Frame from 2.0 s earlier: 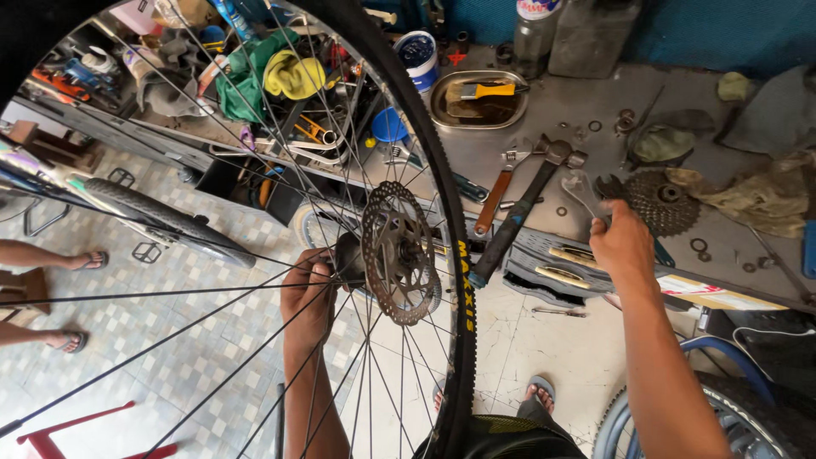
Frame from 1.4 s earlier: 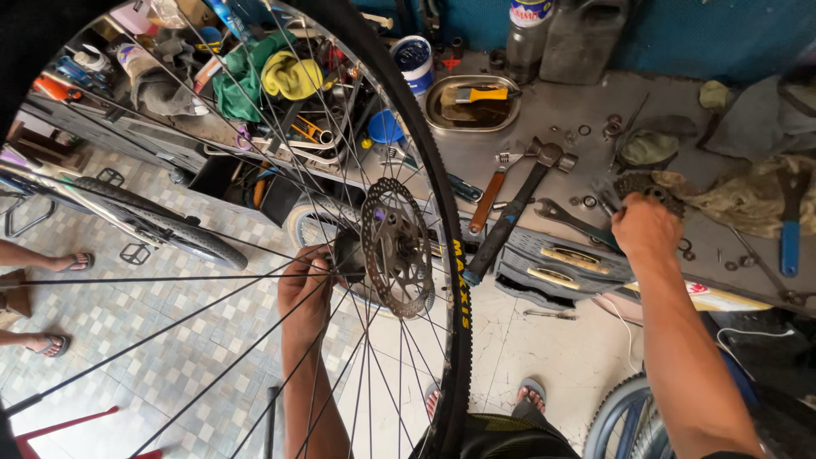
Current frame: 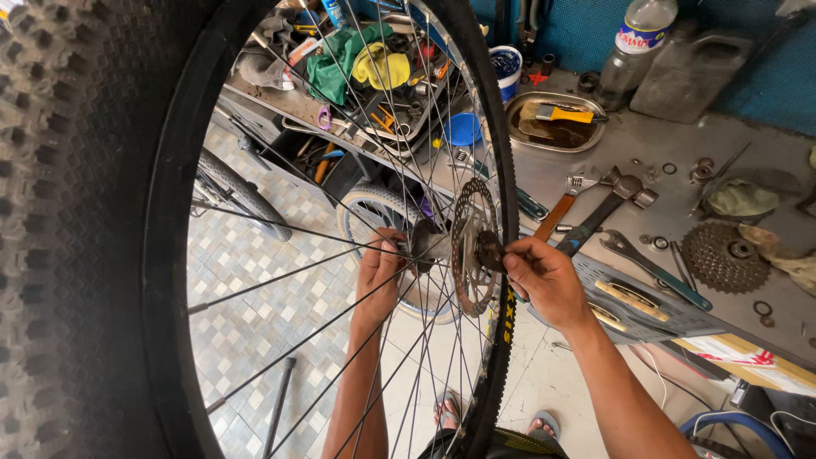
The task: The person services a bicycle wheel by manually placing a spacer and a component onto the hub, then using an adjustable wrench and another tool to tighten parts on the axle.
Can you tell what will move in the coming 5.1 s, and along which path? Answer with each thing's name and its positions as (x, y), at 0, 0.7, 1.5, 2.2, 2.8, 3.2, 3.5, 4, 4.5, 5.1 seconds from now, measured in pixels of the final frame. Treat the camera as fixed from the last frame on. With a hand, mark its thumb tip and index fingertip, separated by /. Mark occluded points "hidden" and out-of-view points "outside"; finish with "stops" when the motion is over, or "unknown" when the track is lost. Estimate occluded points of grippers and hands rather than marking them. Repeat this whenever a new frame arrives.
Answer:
dark cone wrench with teal handle: (505, 264) (661, 235) (691, 272) stops
left hand: (387, 243)/(406, 246) (388, 251)/(397, 223) (388, 241)/(399, 240) (388, 239)/(399, 237) (386, 242)/(396, 242) (387, 233)/(405, 242) (396, 246)/(406, 236) (392, 240)/(406, 252) (383, 234)/(402, 259) (368, 227)/(399, 253)
right hand: (509, 261)/(504, 262) (652, 241)/(675, 225) (488, 260)/(489, 234) (492, 262)/(491, 235) (491, 261)/(491, 235) (491, 261)/(492, 235) (490, 264)/(495, 217) (518, 271)/(523, 209) (511, 269)/(520, 205) (502, 265)/(510, 210)

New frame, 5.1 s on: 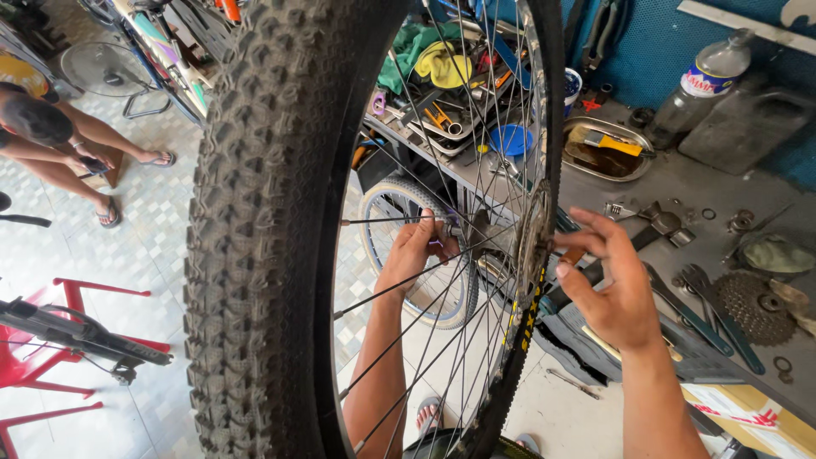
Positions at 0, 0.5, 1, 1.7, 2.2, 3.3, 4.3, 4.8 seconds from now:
bicycle wheel with black knobby tire and disc rotor: (487, 235) (486, 231) (482, 233) (485, 236) (462, 228) (492, 234) (486, 230) (478, 235)
left hand: (425, 209)/(447, 241) (426, 210)/(446, 240) (436, 216)/(453, 240) (439, 220)/(450, 243) (422, 220)/(441, 220) (451, 237)/(447, 205) (448, 223)/(455, 222) (430, 219)/(439, 235)
right hand: (561, 266)/(578, 214) (570, 262)/(596, 204) (566, 265)/(597, 202) (570, 266)/(596, 206) (570, 271)/(598, 199) (566, 262)/(582, 210) (549, 247)/(571, 214) (676, 278)/(689, 256)

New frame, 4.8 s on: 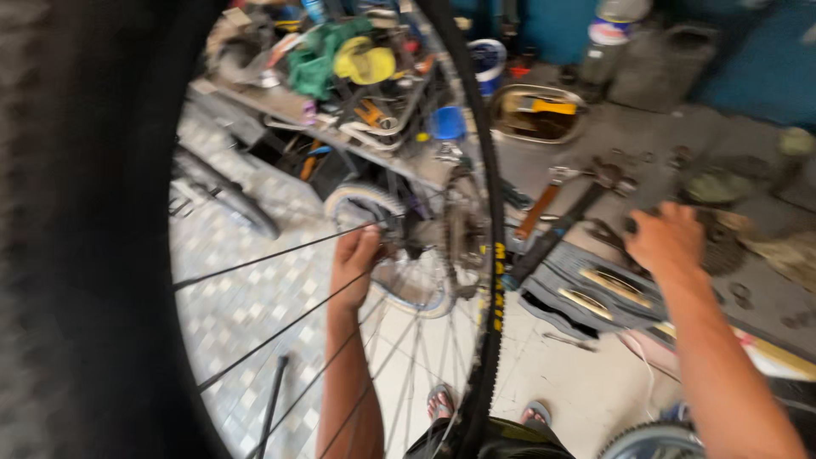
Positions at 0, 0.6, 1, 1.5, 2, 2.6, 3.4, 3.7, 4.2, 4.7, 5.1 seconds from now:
flat cone wrench with teal handle: (609, 238) (609, 238) (609, 238) (609, 238) (652, 258) (647, 211) (624, 213) stops
small metal axle lock nut: hidden hidden (725, 226) (737, 245) hidden hidden hidden hidden hidden hidden hidden
small metal spacer ring: hidden hidden hidden hidden hidden (611, 231) (615, 236) (605, 248) (514, 232) (483, 228) (474, 225)
left hand: (372, 230)/(385, 243) (395, 243)/(399, 224) (375, 224)/(388, 227) (384, 239)/(384, 217) (379, 232)/(386, 222) (376, 230)/(383, 219) (377, 234)/(386, 225) (380, 233)/(389, 224) (375, 226)/(391, 237) stops
right hand: (626, 238)/(634, 214) (657, 213)/(665, 213) (744, 230)/(719, 230) (758, 251)/(738, 243) (681, 288)/(710, 305) (703, 212)/(713, 231) (595, 241)/(621, 233) (602, 247)/(613, 241) (532, 230)/(528, 229) (497, 224)/(485, 230) (478, 236)/(481, 226)

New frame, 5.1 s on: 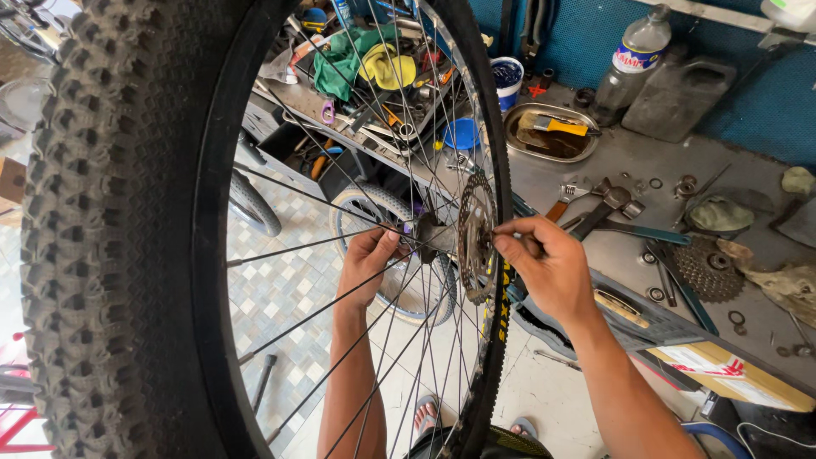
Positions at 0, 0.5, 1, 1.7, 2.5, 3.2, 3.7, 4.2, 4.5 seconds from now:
small metal axle lock nut: hidden hidden (537, 230) (497, 242) (493, 239) (495, 243) (499, 242) hidden hidden
right hand: (499, 243)/(502, 234) (498, 255)/(500, 228) (549, 238)/(541, 214) (499, 255)/(504, 230) (495, 256)/(503, 231) (496, 261)/(503, 233) (507, 219)/(520, 243) (562, 243)/(533, 198) (550, 262)/(543, 204)

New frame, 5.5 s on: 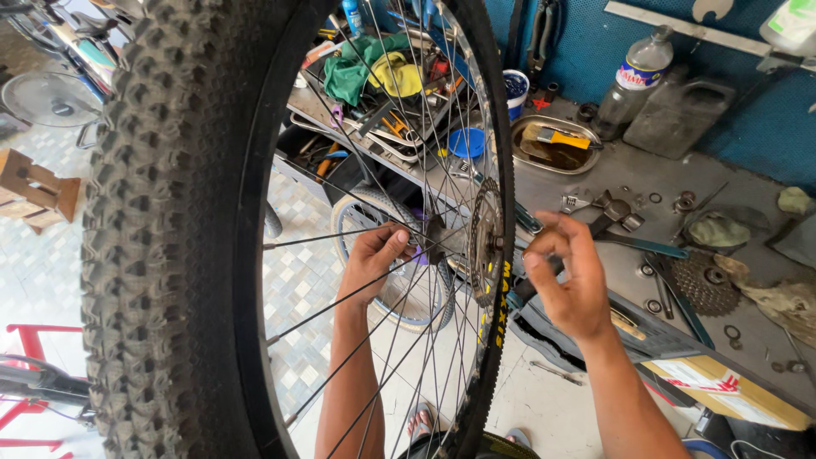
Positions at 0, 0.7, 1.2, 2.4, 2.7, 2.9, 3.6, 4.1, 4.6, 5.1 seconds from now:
dark cone wrench with teal handle: (680, 301) (680, 301) (680, 301) (680, 301) (680, 301) (691, 291) (725, 315) (514, 271) (505, 281) (498, 276)
left hand: (404, 231)/(412, 242) (402, 230)/(412, 241) (401, 230)/(412, 241) (412, 238)/(416, 224) (404, 229)/(419, 230) (405, 231)/(418, 229) (410, 238)/(411, 220) (408, 234)/(416, 224) (446, 287)/(442, 270) (500, 353)/(463, 352)
right hand: (527, 256)/(541, 213) (513, 263)/(519, 227) (502, 243)/(511, 237) (582, 210)/(582, 214) (698, 270)/(705, 264) (694, 305)/(714, 300) (697, 304)/(705, 303) (530, 292)/(527, 285) (518, 292)/(514, 284) (515, 299)/(517, 291)

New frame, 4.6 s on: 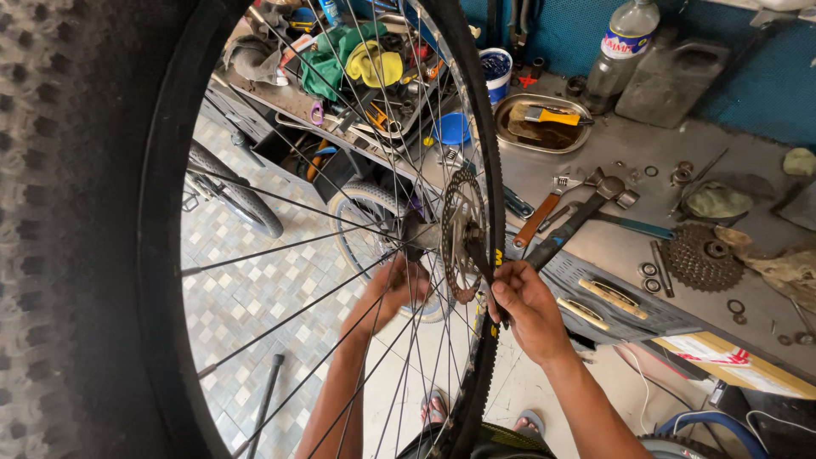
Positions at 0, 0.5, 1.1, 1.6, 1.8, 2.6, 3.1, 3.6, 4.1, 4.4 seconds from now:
adjustable wrench with orange-brown handle: (541, 213) (541, 213) (541, 213) (541, 213) (541, 213) (545, 216) (588, 188) (516, 249) (509, 249) (508, 253)
left hand: (428, 284)/(425, 267) (487, 347)/(451, 348) (445, 312)/(464, 294) (482, 303)/(516, 299) (515, 294)/(523, 295) (510, 287)/(515, 298) (508, 282)/(506, 298) (508, 284)/(511, 295) (510, 284)/(505, 303) (509, 287)/(514, 296)
right hand: (500, 286)/(497, 277) (498, 292)/(501, 283) (499, 290)/(507, 284) (497, 289)/(506, 281) (505, 280)/(507, 272) (532, 206)/(579, 178) (582, 177)/(580, 171) (526, 245)/(511, 245) (510, 244)/(495, 244) (507, 244)/(491, 247)

